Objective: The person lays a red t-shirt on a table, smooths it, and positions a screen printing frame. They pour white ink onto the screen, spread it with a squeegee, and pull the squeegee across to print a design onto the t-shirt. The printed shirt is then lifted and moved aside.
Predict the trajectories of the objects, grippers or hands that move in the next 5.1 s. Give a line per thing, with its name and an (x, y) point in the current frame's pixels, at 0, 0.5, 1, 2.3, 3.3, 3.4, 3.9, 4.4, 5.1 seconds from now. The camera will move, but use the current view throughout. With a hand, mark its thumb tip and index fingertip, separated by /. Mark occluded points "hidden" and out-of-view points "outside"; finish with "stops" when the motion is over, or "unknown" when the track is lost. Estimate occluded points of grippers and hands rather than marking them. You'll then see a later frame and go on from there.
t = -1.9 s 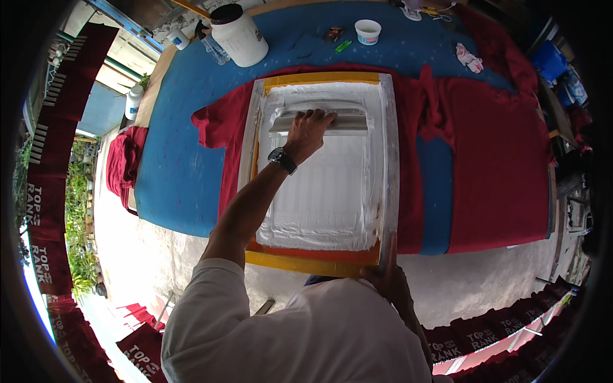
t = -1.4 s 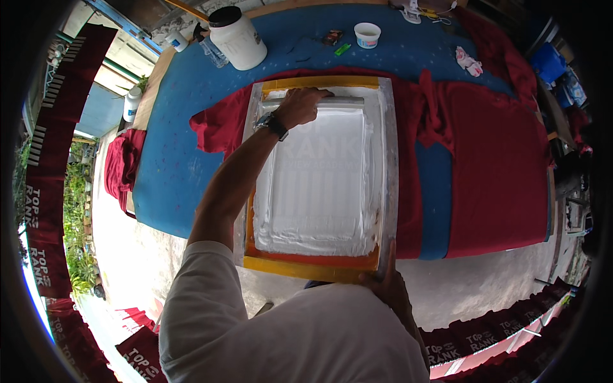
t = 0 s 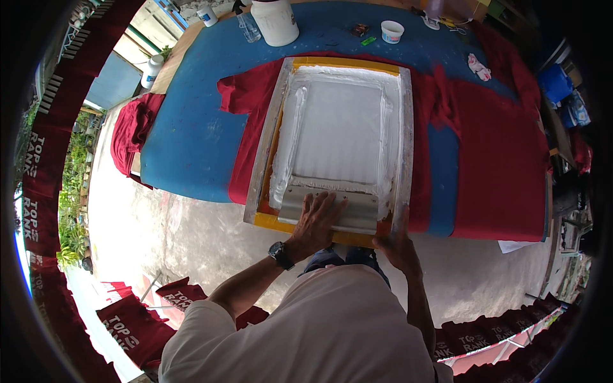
screen printing frame with yellow tape: (335, 144) (336, 142) (334, 141) (373, 129) (513, 190) (511, 184) (508, 177) stops
metal squeegee: (329, 210) (339, 206) (508, 234) (508, 234) (508, 234) (508, 234) (508, 234) (508, 234) (508, 222)
left hand: (330, 228)/(346, 200) (335, 232)/(347, 200) (261, 196)/(247, 182) (243, 173)/(248, 174) (464, 216)/(445, 223) (464, 212)/(445, 220) (465, 205)/(444, 209) (463, 213)/(448, 208) (500, 229)/(511, 217)
right hand: (375, 240)/(409, 205) (379, 239)/(412, 205) (398, 221)/(420, 205) (451, 193)/(441, 189) (536, 239)/(529, 237) (535, 233)/(529, 230) (528, 225)/(522, 221) (525, 227)/(523, 226) (517, 248)/(526, 226)

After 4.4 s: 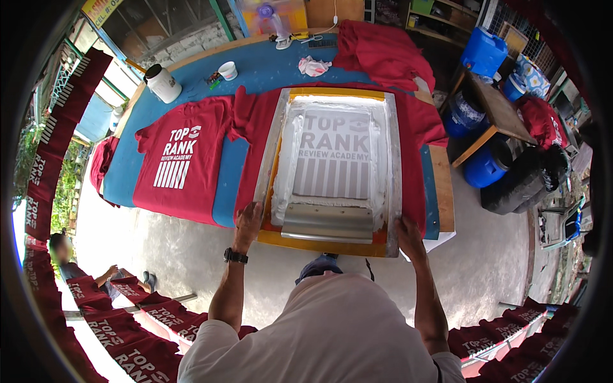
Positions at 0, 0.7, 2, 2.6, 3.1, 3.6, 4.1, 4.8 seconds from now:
metal squeegee: (328, 222) (327, 213) (342, 160) (331, 110) (325, 134) (333, 208) (340, 112) (322, 214)
left hand: (262, 206)/(256, 204) (319, 222)/(337, 207) (337, 168)/(349, 156) (318, 112)/(333, 104) (319, 143)/(331, 130) (324, 216)/(340, 201) (334, 117)/(349, 108) (315, 228)/(334, 209)
right hand: (397, 220)/(399, 221) (376, 248)/(400, 220) (375, 251)/(401, 222) (374, 253)/(402, 224) (375, 251)/(401, 224) stops

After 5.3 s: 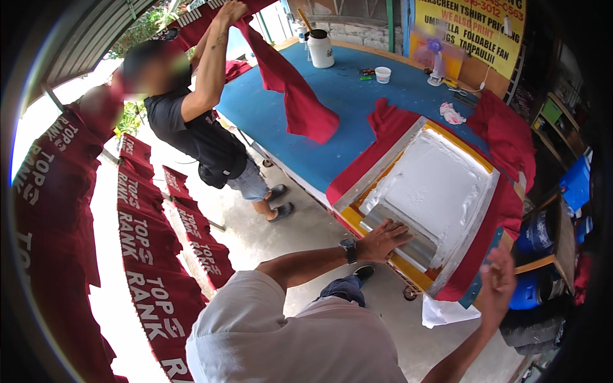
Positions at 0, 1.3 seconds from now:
metal squeegee: (399, 235) (386, 235)
left hand: (389, 252)/(411, 236) (340, 250)/(358, 223)

